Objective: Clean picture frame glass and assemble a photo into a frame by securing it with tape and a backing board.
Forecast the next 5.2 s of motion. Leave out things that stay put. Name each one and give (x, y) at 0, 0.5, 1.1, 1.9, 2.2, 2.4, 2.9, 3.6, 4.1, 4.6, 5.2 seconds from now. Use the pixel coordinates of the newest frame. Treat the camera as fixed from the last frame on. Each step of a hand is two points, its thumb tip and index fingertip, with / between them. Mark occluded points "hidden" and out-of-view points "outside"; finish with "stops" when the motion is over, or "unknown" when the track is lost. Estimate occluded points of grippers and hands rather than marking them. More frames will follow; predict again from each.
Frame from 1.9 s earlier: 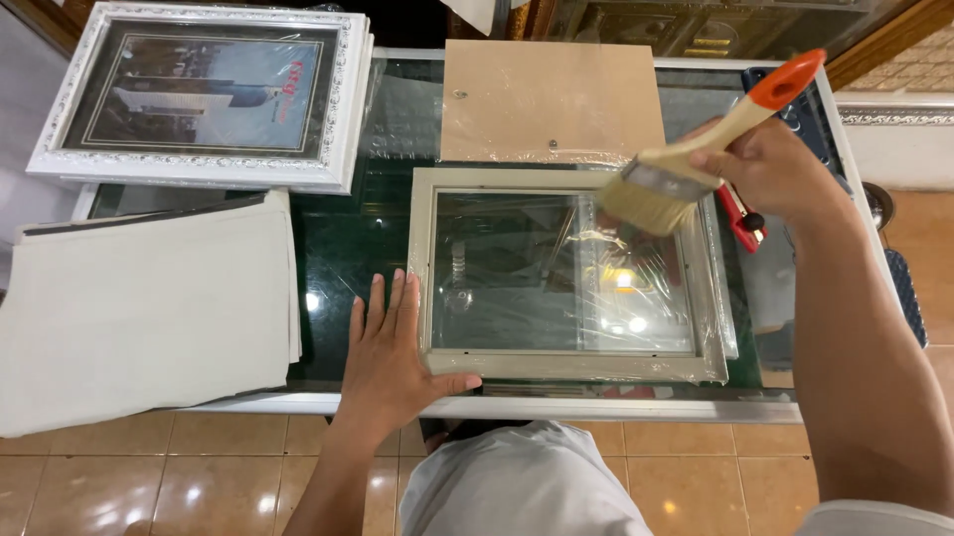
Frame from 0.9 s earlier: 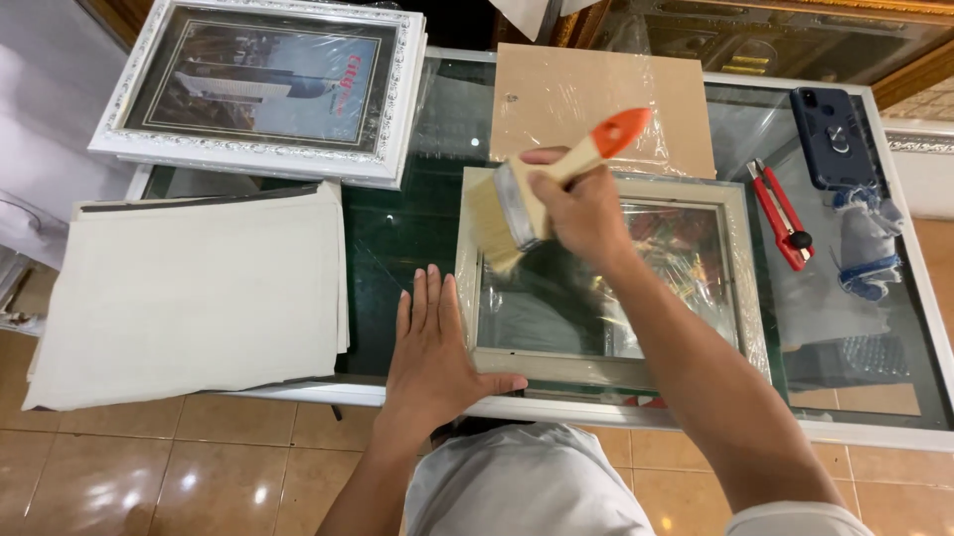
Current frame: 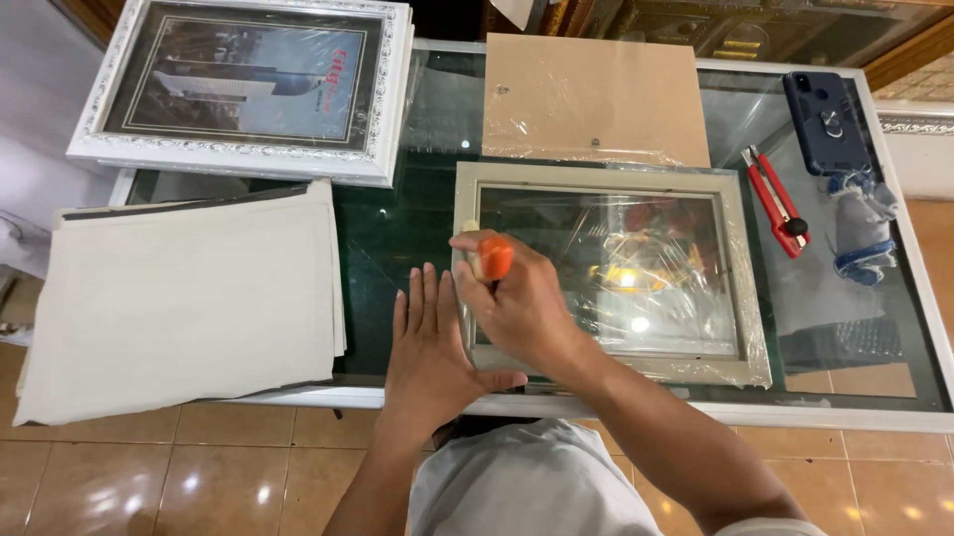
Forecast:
wide paintbrush with orange-tipped handle: (480, 256) (840, 337) (535, 165) (513, 228) (702, 219) (805, 210) (527, 289) (752, 174) (760, 331) (511, 256) (832, 349)
right hand: (469, 270)/(465, 240) (823, 326)/(817, 304) (520, 159)/(527, 142) (521, 245)/(498, 218) (701, 235)/(684, 209) (809, 225)/(799, 193) (523, 284)/(522, 266) (737, 174)/(750, 161) (740, 315)/(722, 303) (498, 251)/(504, 235) (807, 351)/(805, 336)

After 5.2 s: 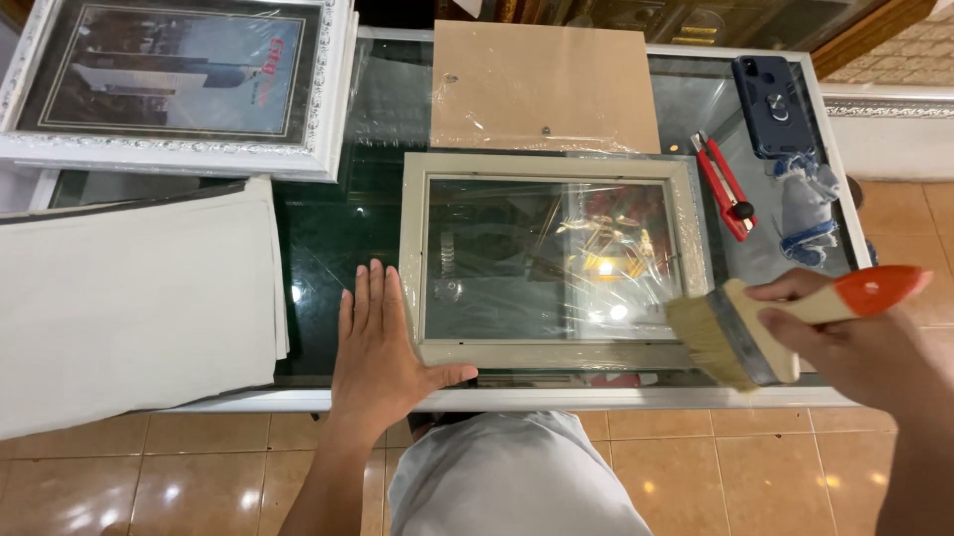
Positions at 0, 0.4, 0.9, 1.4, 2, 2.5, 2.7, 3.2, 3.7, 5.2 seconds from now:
wide paintbrush with orange-tipped handle: (783, 320) (842, 289) (831, 285) stops
left hand: (480, 377)/(389, 264) (475, 376)/(403, 266) (467, 219)/(438, 161) (470, 174)/(450, 165) (469, 173)/(460, 167) (469, 168)/(460, 163) (470, 191)/(462, 186) (464, 349)/(458, 340) (430, 272)/(420, 268) (51, 318)/outside
right hand: (759, 323)/(758, 309) (839, 242)/(858, 286) (648, 181)/(649, 156) (611, 179)/(620, 168) (610, 182)/(617, 179) (617, 180)/(617, 173) (651, 236)/(652, 232) (634, 338)/(641, 341) (681, 282)/(690, 278) (667, 250)/(690, 255)

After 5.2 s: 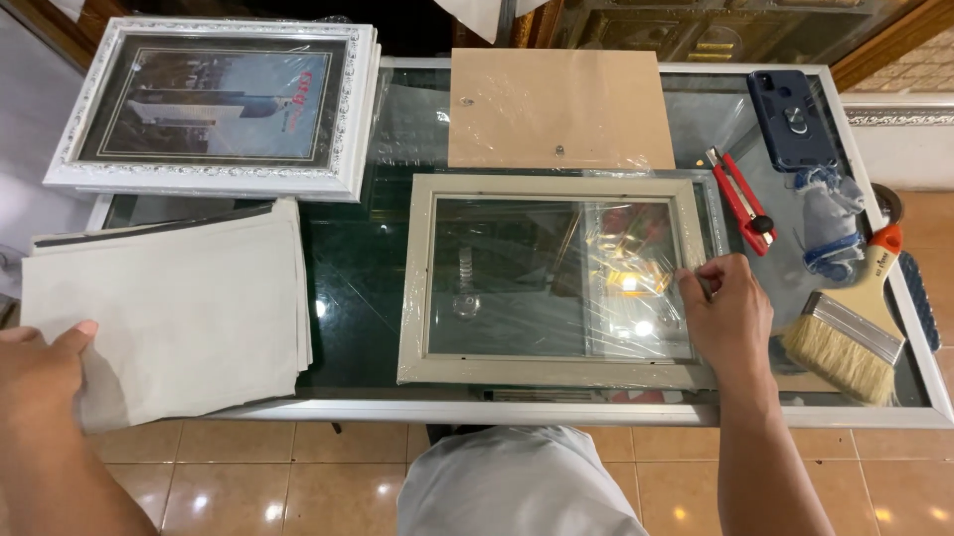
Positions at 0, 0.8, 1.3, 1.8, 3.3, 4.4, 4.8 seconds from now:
skyscraper photo print with white back: (164, 320) (182, 311) (175, 313) (98, 326) (612, 383) (549, 274) (551, 268)
left hand: (94, 327)/(37, 345) (104, 324)/(32, 331) (63, 327)/(31, 336) (21, 404)/(11, 398) (452, 354)/(439, 340) (455, 258)/(426, 220) (448, 246)/(434, 227)
right hand: (682, 272)/(707, 277) (575, 233)/(585, 203) (483, 191)/(489, 175) (479, 227)/(476, 170) (724, 370)/(731, 343) (673, 290)/(683, 242) (668, 281)/(670, 245)

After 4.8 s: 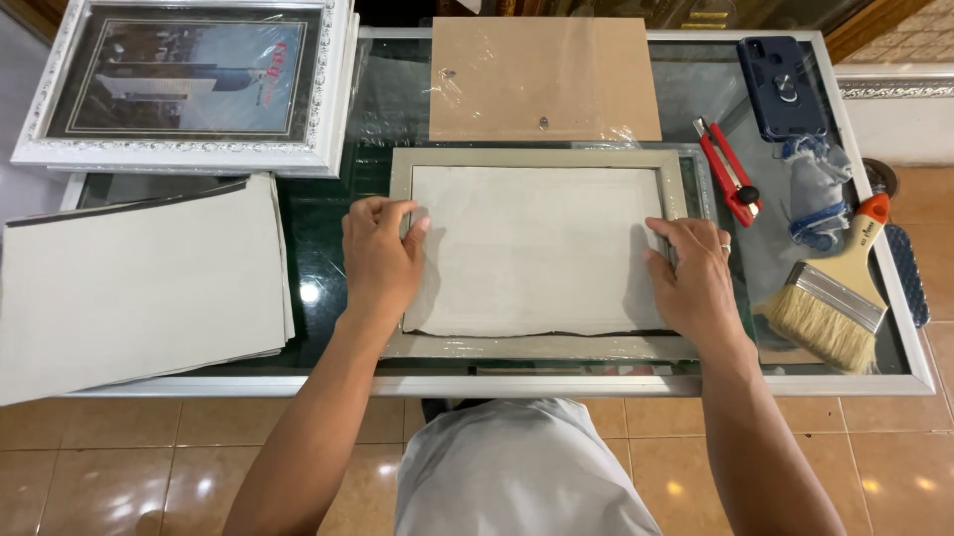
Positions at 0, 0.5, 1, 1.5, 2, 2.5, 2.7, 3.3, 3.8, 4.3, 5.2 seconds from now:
clear plastic film: (529, 92) (529, 92) (529, 92) (529, 92) (529, 92) (529, 92) (529, 92) (529, 92) (536, 101) (550, 30) (568, 170)
left hand: (429, 228)/(414, 208) (525, 334)/(519, 196) (467, 331)/(466, 181) (534, 220)/(533, 179) (543, 240)/(499, 172) (538, 258)/(494, 171) (538, 261)/(493, 171) (453, 326)/(464, 182) (469, 125)/(431, 94) outside (451, 202)/(451, 181)
right hand: (651, 261)/(652, 225) (538, 325)/(515, 187) (646, 330)/(617, 193) (544, 224)/(537, 184) (567, 230)/(593, 171) (545, 300)/(552, 206) (597, 320)/(577, 217) (634, 313)/(613, 205) (604, 135)/(613, 142) (664, 31)/outside (740, 136)/(720, 121)

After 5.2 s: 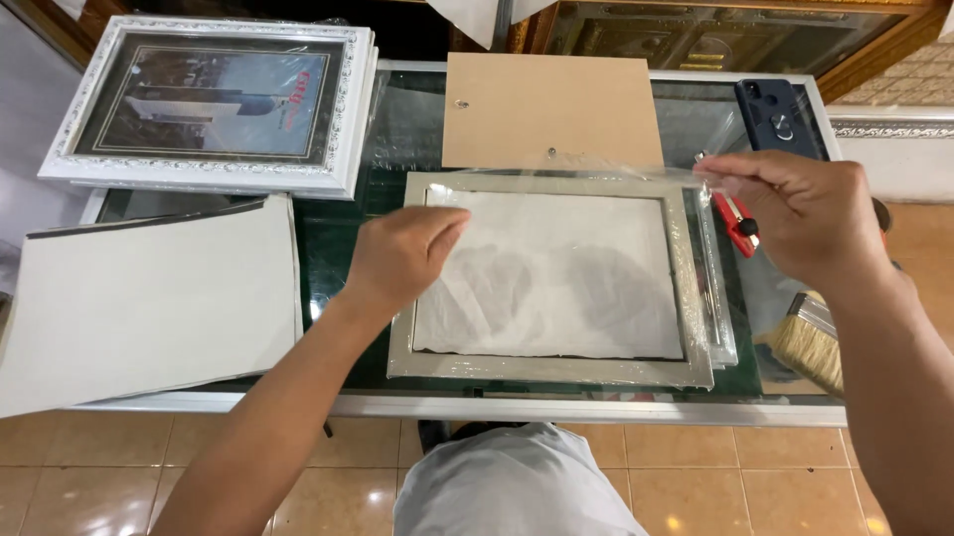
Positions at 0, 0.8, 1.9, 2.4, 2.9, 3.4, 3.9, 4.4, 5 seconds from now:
brown backing board: (552, 112) (552, 112) (552, 112) (550, 119) (548, 74) (548, 316) (548, 276) stops
clear plastic film: (574, 201) (552, 270) (554, 269) (544, 257) (539, 276) (509, 211) hidden hidden hidden
left hand: (461, 228)/(462, 209) (544, 399)/(541, 313) (569, 382)/(562, 334) (570, 383)/(558, 333) (563, 390)/(550, 341) (538, 398)/(531, 374) (572, 394)/(556, 360) (527, 385)/(525, 364) (466, 313)/(418, 270)
right hand: (739, 175)/(719, 160) (598, 396)/(600, 318) (613, 195)/(639, 142) (545, 131)/(562, 61) (648, 49)/(681, 25) (537, 263)/(552, 229) (570, 368)/(551, 302) (556, 369)/(566, 300) (630, 319)/(662, 281)

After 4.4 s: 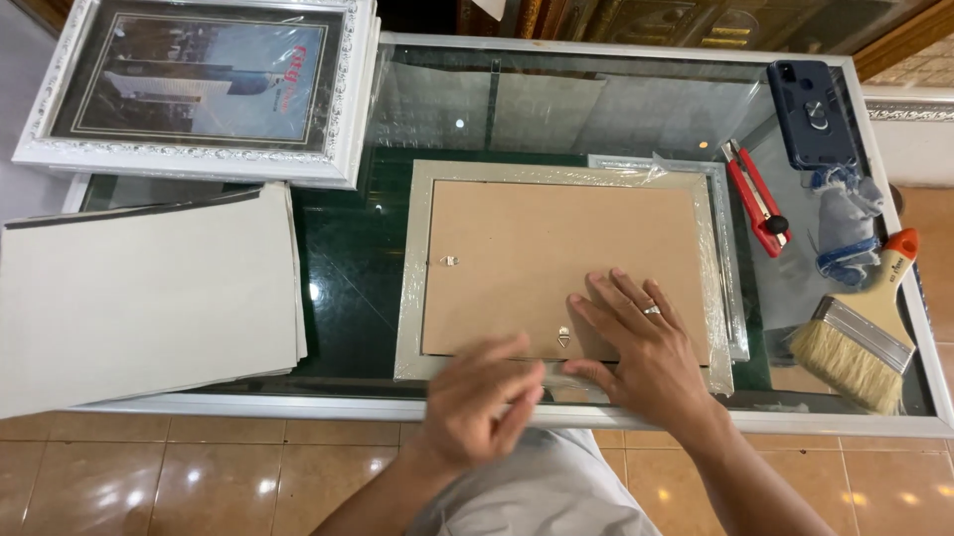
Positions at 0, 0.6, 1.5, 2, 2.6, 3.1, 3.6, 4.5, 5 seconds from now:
left hand: (537, 388)/(535, 367) (471, 307)/(420, 260) (674, 257)/(694, 234) (687, 256)/(687, 250) (686, 251)/(688, 250) (686, 251)/(685, 248) (685, 263)/(692, 242) (442, 250)/(417, 248) (426, 271)/(411, 264)
right hand: (566, 367)/(578, 296) (644, 314)/(680, 274) (708, 277)/(712, 268) (702, 274)/(709, 268) (697, 264)/(713, 267) (698, 276)/(712, 279) (701, 270)/(715, 278) (686, 263)/(705, 268) (686, 269)/(705, 277)

